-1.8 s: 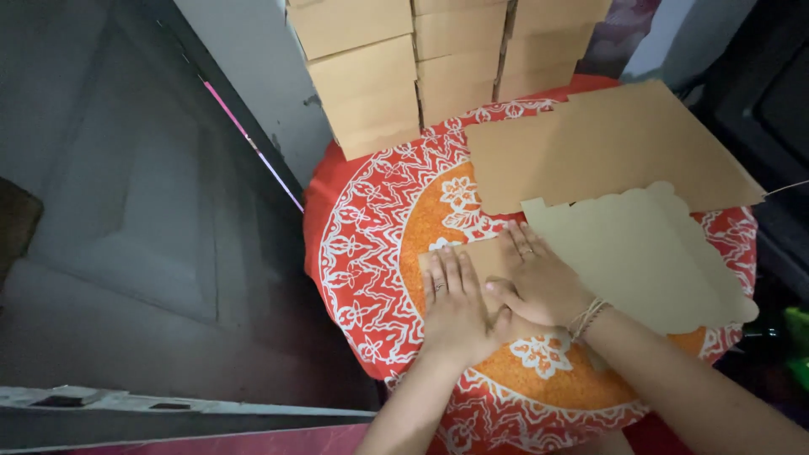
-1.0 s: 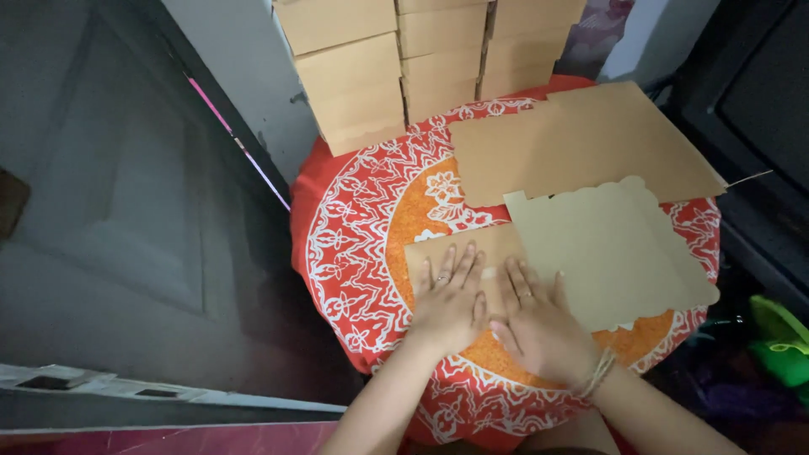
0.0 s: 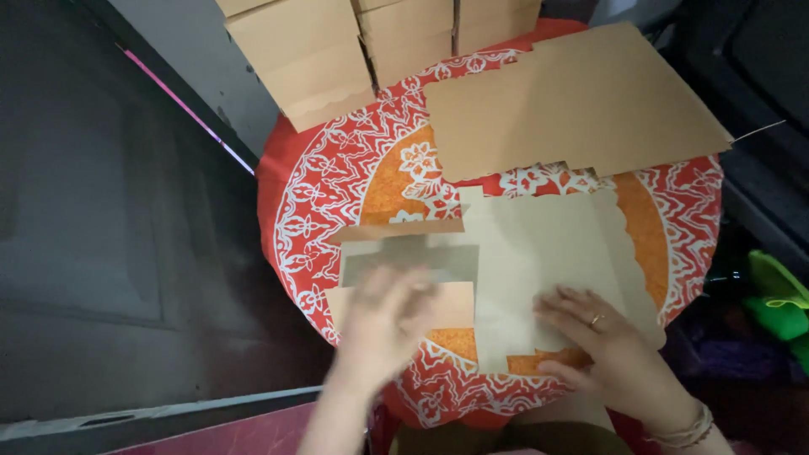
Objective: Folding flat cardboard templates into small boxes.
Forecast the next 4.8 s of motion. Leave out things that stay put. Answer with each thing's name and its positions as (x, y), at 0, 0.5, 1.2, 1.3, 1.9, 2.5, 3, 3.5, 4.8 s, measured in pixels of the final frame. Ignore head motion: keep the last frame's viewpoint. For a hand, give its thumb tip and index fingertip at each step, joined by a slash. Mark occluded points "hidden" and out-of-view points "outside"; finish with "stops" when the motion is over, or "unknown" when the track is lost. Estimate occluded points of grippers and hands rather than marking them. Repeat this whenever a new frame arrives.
left hand: (430, 311)/(436, 284) (495, 364)/(489, 314) (476, 322)/(484, 307) (485, 329)/(498, 304) (515, 377)/(490, 303) (521, 402)/(506, 322) (496, 340)/(506, 301) (488, 332)/(507, 287) (490, 293)/(479, 247)
right hand: (541, 366)/(536, 311) (527, 341)/(523, 310) (517, 322)/(525, 295) (522, 327)/(511, 312) (519, 374)/(514, 319) (520, 371)/(521, 322) (539, 272)/(526, 240) (480, 228)/(470, 176) (493, 250)/(470, 220)

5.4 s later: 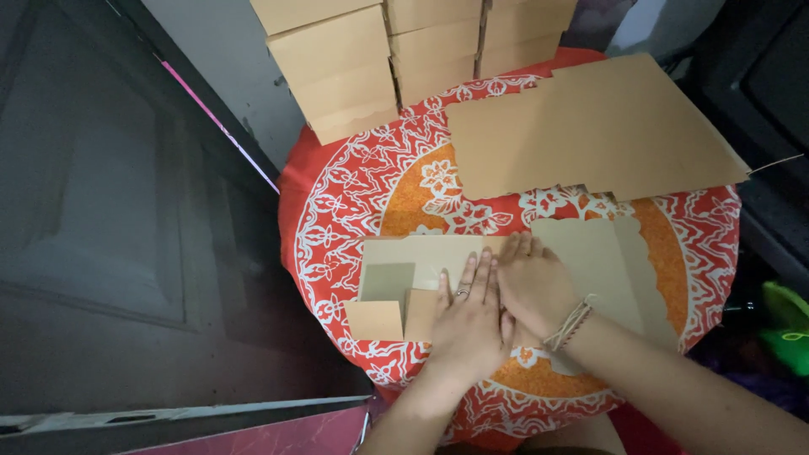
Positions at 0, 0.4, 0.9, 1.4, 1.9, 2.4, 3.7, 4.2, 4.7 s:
die-cut cardboard box template: (509, 282) (509, 282) (508, 284) (507, 284) (508, 283) (480, 287) stops
left hand: (509, 312)/(495, 260) (510, 312)/(494, 263) (509, 312)/(495, 260) (509, 313)/(494, 261) (512, 320)/(506, 319) (538, 374)/(525, 326) (547, 355)/(557, 341) (568, 405)/(560, 329) (555, 415)/(556, 334)
right hand: (506, 264)/(514, 235) (498, 269)/(492, 235) (509, 277)/(507, 239) (506, 277)/(510, 235) (603, 385)/(596, 305) (591, 383)/(588, 327) (580, 332)/(586, 329) (573, 372)/(569, 335) (560, 401)/(574, 337)

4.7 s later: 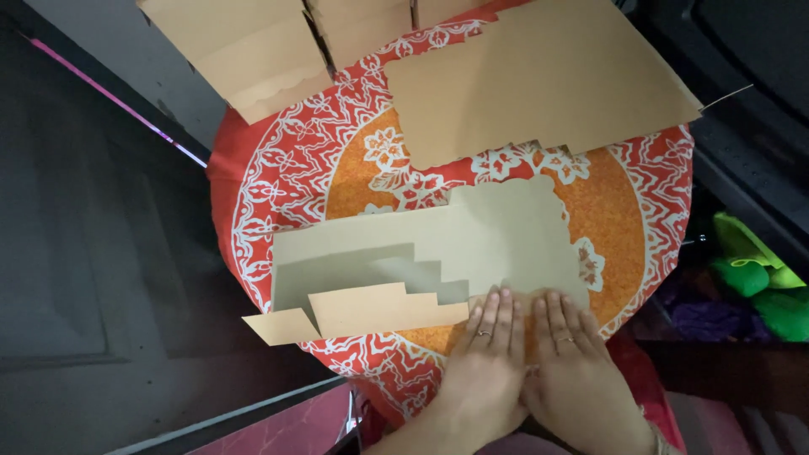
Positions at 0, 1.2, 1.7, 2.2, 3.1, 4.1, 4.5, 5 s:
left hand: (524, 384)/(519, 303) (525, 367)/(519, 304) (522, 382)/(515, 305) (514, 385)/(504, 305) (520, 393)/(522, 292) (492, 263)/(488, 195) (503, 250)/(488, 217) (499, 246)/(482, 206)
right hand: (528, 369)/(537, 305) (531, 379)/(526, 306) (521, 383)/(531, 304) (519, 377)/(531, 301) (531, 226)/(521, 180) (513, 202)/(511, 197) (510, 226)/(509, 211) (508, 239)/(510, 214)

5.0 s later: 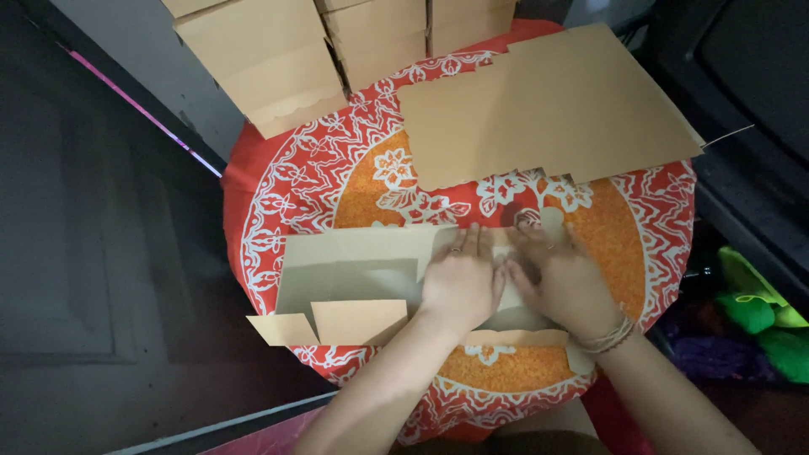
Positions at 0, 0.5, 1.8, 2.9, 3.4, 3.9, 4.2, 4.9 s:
left hand: (501, 271)/(485, 230) (493, 269)/(486, 231) (518, 349)/(533, 342) (557, 378)/(563, 342) (549, 389)/(569, 362) (553, 387)/(568, 358) (549, 388)/(567, 360) (550, 393)/(561, 361)
right hand: (510, 264)/(513, 240) (500, 267)/(498, 238) (582, 364)/(572, 346) (566, 372)/(563, 353) (572, 277)/(577, 238) (551, 236)/(543, 217) (539, 240)/(536, 220) (550, 247)/(542, 241)

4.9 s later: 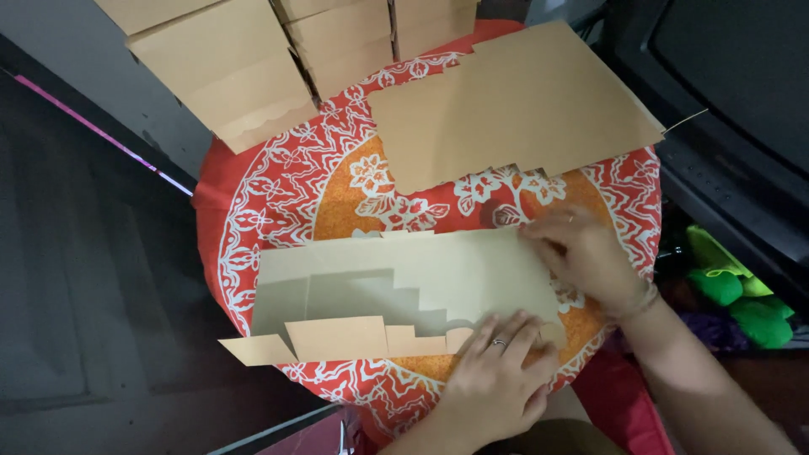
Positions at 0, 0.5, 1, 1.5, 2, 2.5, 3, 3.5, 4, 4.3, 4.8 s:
die-cut cardboard box template: (411, 291) (412, 290) (411, 294) (450, 297) (456, 295) (479, 269) (472, 266) (478, 272) (485, 271) stops
left hand: (540, 384)/(548, 352) (543, 387)/(557, 331) (543, 373)/(546, 371) (530, 402)/(522, 400) (339, 336)/(287, 314) (356, 356)/(332, 346) (360, 354)/(319, 311) (377, 362)/(377, 367) (414, 334)/(417, 335) (419, 335)/(416, 343) (422, 330)/(418, 338)
right hand: (528, 240)/(520, 235) (523, 267)/(516, 233) (525, 247)/(533, 239) (601, 223)/(598, 211) (581, 249)/(574, 240) (570, 182)/(551, 184) (460, 325)/(441, 284) (486, 351)/(462, 368) (459, 360)/(439, 356) (442, 362)/(429, 366) (437, 361)/(427, 364)

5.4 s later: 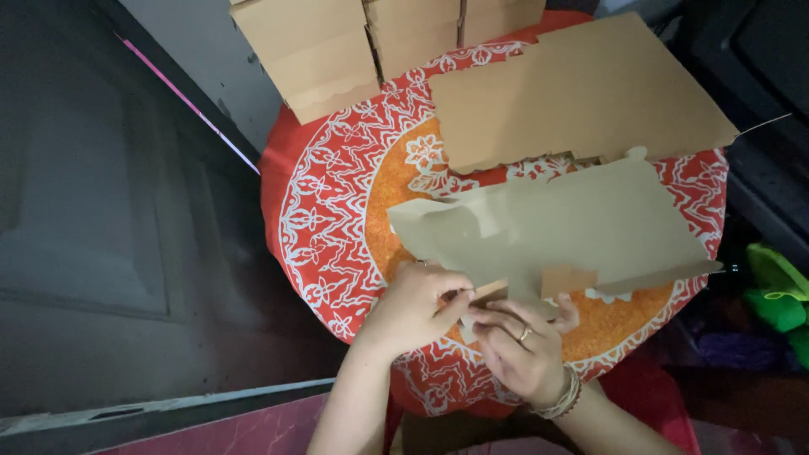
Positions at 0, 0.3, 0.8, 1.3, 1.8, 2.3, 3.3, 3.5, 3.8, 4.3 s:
left hand: (470, 292)/(462, 304) (469, 293)/(457, 299) (451, 314)/(457, 303) (449, 314)/(460, 307) (450, 316)/(463, 318) (455, 321)/(467, 321) (444, 321)/(455, 324) (450, 322)/(458, 325) (449, 323)/(466, 324) (452, 323)/(470, 332)
right hand: (479, 322)/(479, 334) (477, 320)/(479, 333) (477, 320)/(475, 330) (483, 318)/(481, 340) (491, 321)/(467, 319) (491, 319)/(469, 323) (494, 316)/(469, 322) (494, 316)/(469, 324) (488, 317)/(480, 331) (491, 316)/(478, 333)

